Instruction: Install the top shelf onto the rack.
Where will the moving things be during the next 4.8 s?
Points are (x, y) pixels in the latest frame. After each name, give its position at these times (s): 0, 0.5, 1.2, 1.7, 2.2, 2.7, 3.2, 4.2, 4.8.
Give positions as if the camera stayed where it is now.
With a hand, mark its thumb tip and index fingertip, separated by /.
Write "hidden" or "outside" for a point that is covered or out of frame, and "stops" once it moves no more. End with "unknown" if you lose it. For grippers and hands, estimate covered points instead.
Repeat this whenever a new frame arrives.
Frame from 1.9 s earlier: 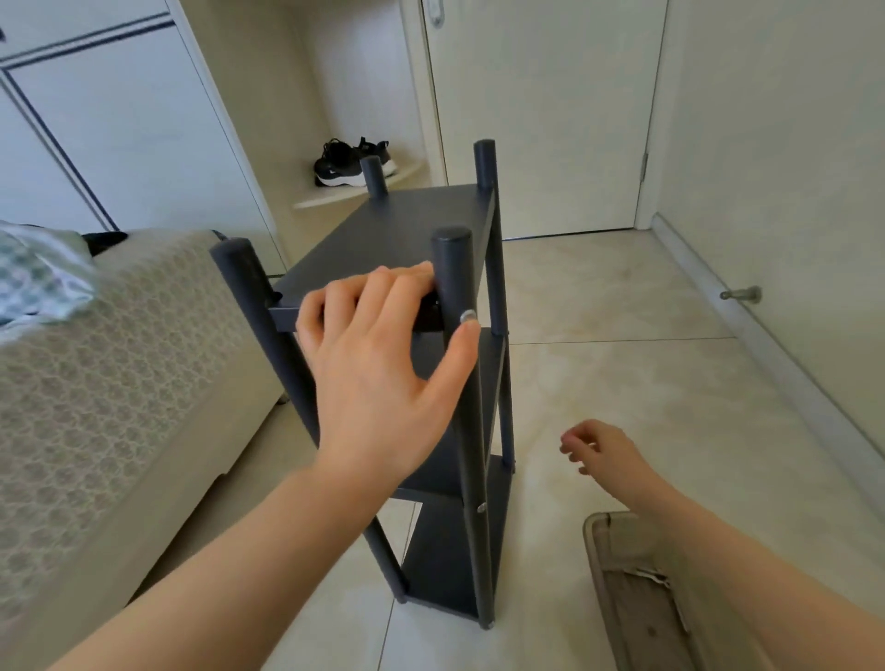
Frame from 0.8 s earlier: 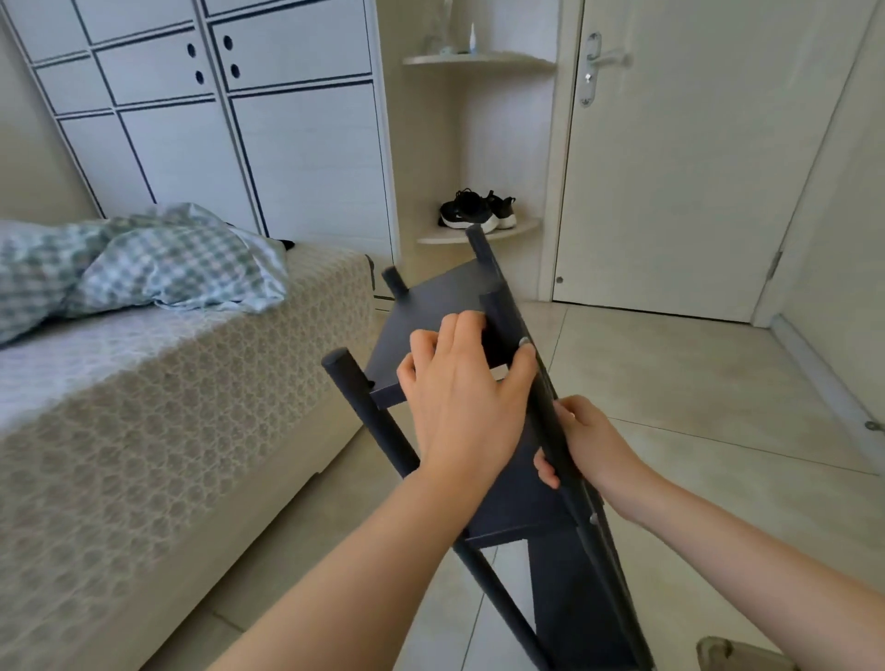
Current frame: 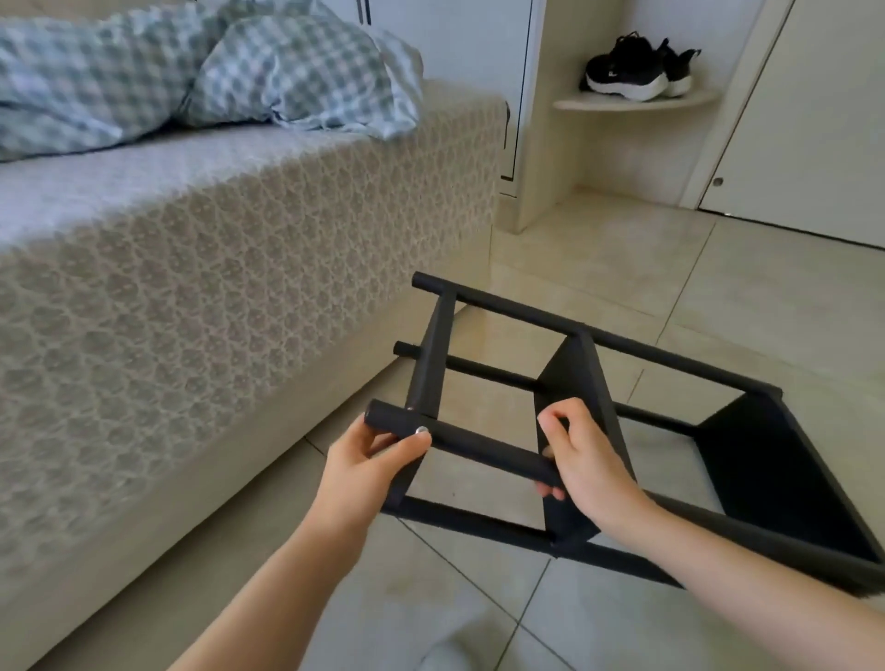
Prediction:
black three-tier rack: (588, 436) (574, 467) (573, 475) (571, 469) (566, 463) (561, 461) (557, 457) stops
left hand: (431, 435)/(420, 421) (434, 525)/(416, 507) (428, 562)/(412, 523) (430, 561)/(430, 469) (435, 553)/(451, 491) (432, 555)/(450, 496) stops
right hand: (541, 418)/(537, 421) (525, 483)/(525, 487) (526, 509)/(526, 519) (526, 523)/(528, 527) (518, 515)/(518, 527) (440, 539)/(431, 549) (437, 548)/(429, 554) (434, 550)/(423, 560) (435, 547)/(433, 552)

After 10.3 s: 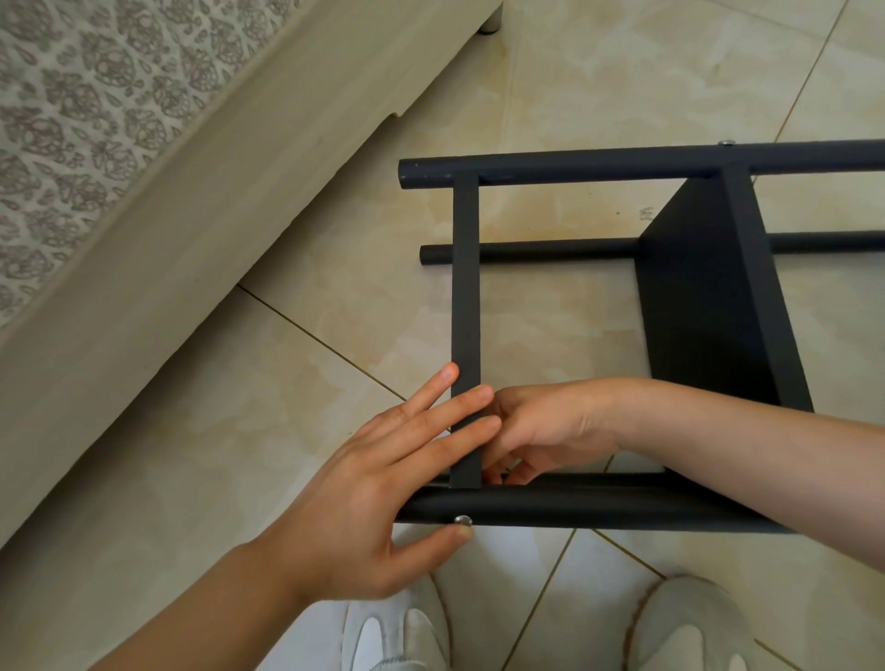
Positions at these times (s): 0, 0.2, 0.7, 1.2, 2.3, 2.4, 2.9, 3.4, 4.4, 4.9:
black three-tier rack: (720, 313) (720, 314) (722, 317) (755, 340) outside outside hidden hidden hidden hidden
left hand: (469, 510)/(491, 411) (472, 513)/(491, 412) (467, 520)/(478, 420) (484, 531)/(432, 433) (469, 406)/(427, 330) (512, 361)/(439, 265) unknown
right hand: (470, 475)/(443, 471) (471, 478)/(449, 473) (482, 463)/(474, 486) (564, 522)/(528, 486) (722, 452)/(630, 429) (771, 435)/(657, 385) unknown

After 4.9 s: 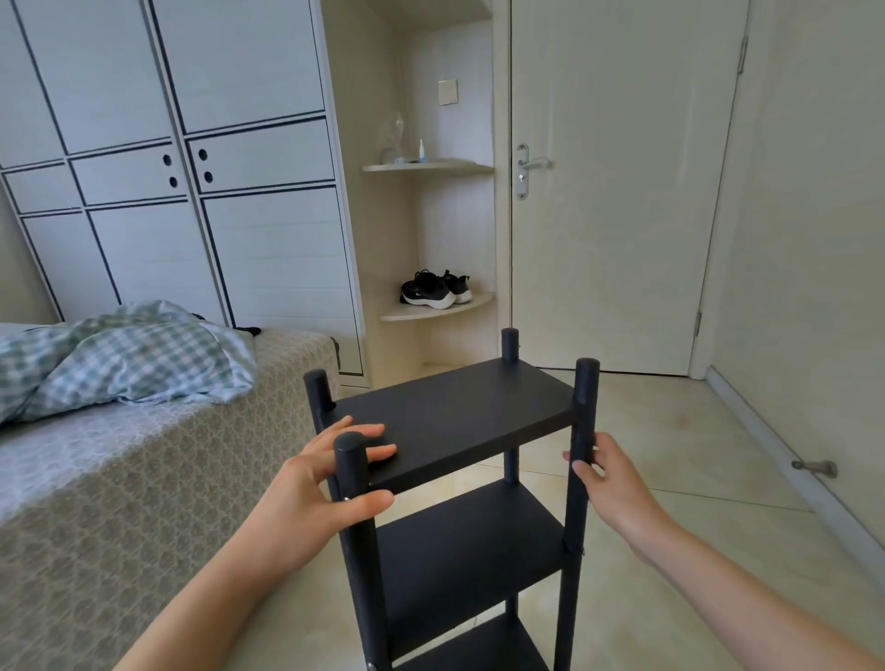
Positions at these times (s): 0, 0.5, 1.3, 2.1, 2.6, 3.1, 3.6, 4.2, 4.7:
black three-tier rack: (463, 553) (480, 544) (517, 523) (534, 551) (543, 549) (543, 550) (541, 552) (545, 556) (563, 555)
left hand: (391, 500)/(401, 449) (391, 466)/(390, 423) (403, 412)/(372, 404) (566, 460)/(576, 457) (603, 467)/(607, 483) (598, 466)/(605, 480) (609, 486)/(599, 482) (614, 489)/(607, 471) (617, 489)/(635, 492)
right hand: (577, 461)/(575, 445) (594, 465)/(595, 449) (620, 505)/(618, 482) (619, 534)/(619, 518) (622, 539)/(619, 530) (615, 537)/(615, 523) (618, 542)/(625, 537) (683, 628)/(679, 614) outside

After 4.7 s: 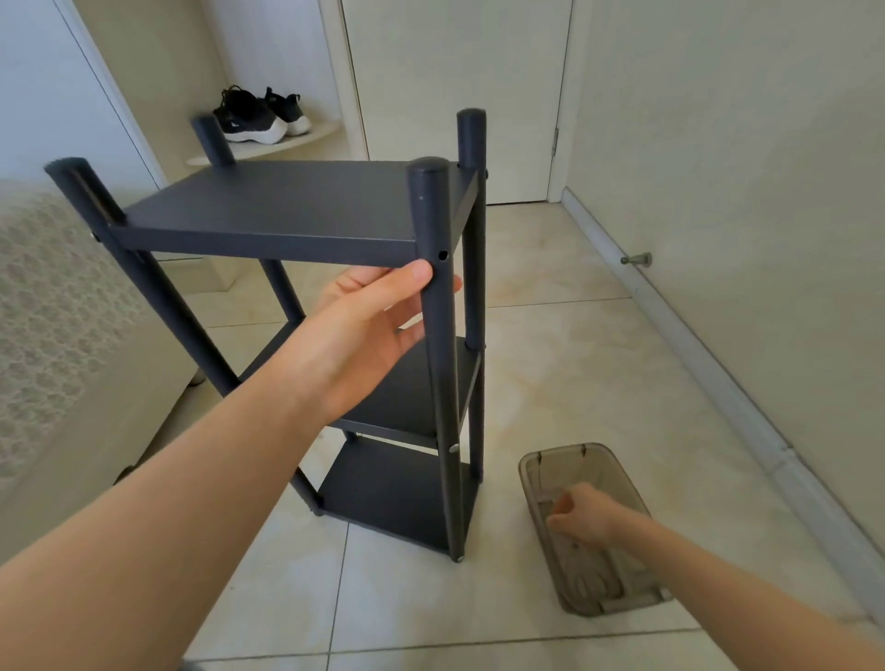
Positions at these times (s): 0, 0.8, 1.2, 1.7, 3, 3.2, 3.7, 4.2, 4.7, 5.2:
black three-tier rack: (366, 362) (371, 377) (374, 377) (392, 365) (392, 364) (392, 364) (394, 363) (383, 359) (357, 370) (351, 370)
translucent brown plastic bin: (592, 528) (561, 573) (547, 548) stops
silver screw: hidden hidden hidden hidden hidden hidden hidden hidden (496, 440) (484, 271)
right hand: (548, 518)/(560, 524) (507, 604)/(515, 579) (543, 570)/(542, 568) (538, 572)/(540, 560) (543, 583)/(534, 579) (541, 592)/(531, 583) (526, 590)/(515, 586) (517, 549)/(514, 547) (498, 436)/(504, 432) (491, 299)/(503, 291)

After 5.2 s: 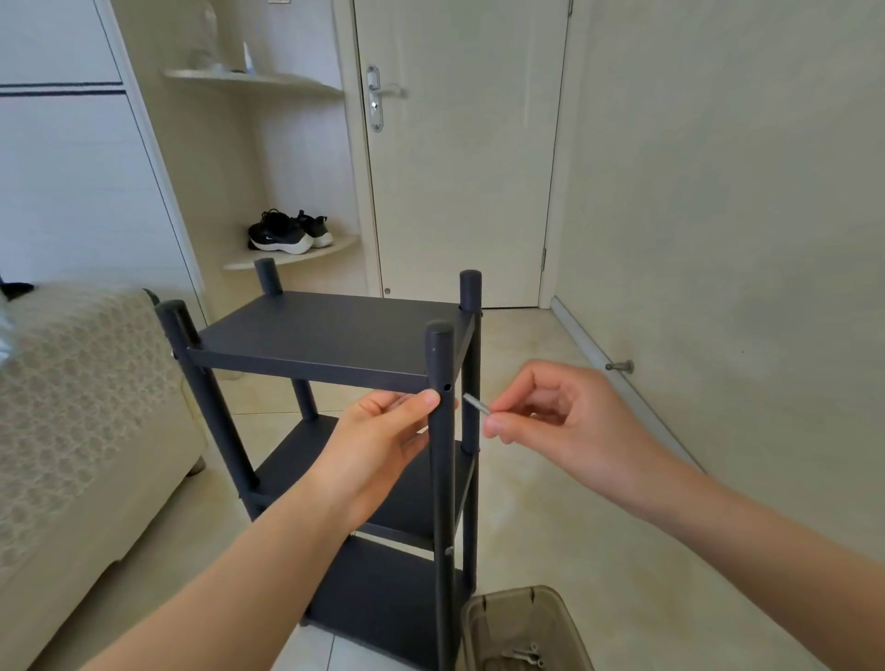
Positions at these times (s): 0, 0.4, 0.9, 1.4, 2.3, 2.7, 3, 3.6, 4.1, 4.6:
silver screw: (477, 404) (460, 397) (455, 392) (450, 389) stops
left hand: (434, 396)/(445, 400) (434, 397)/(443, 403) (435, 398)/(447, 398) (436, 395)/(444, 396) (434, 394)/(444, 395) (432, 393)/(439, 397) (435, 393)/(440, 393) (436, 393)/(443, 389) (430, 386)/(444, 385) (425, 380)/(444, 382)
right hand: (482, 425)/(491, 420) (467, 417)/(476, 411) (455, 404)/(462, 401) (450, 395)/(457, 394) (447, 392)/(449, 390) (439, 389)/(463, 390) (445, 390)/(457, 391) (444, 391)/(454, 401) (448, 385)/(448, 388) (453, 384)/(447, 391)

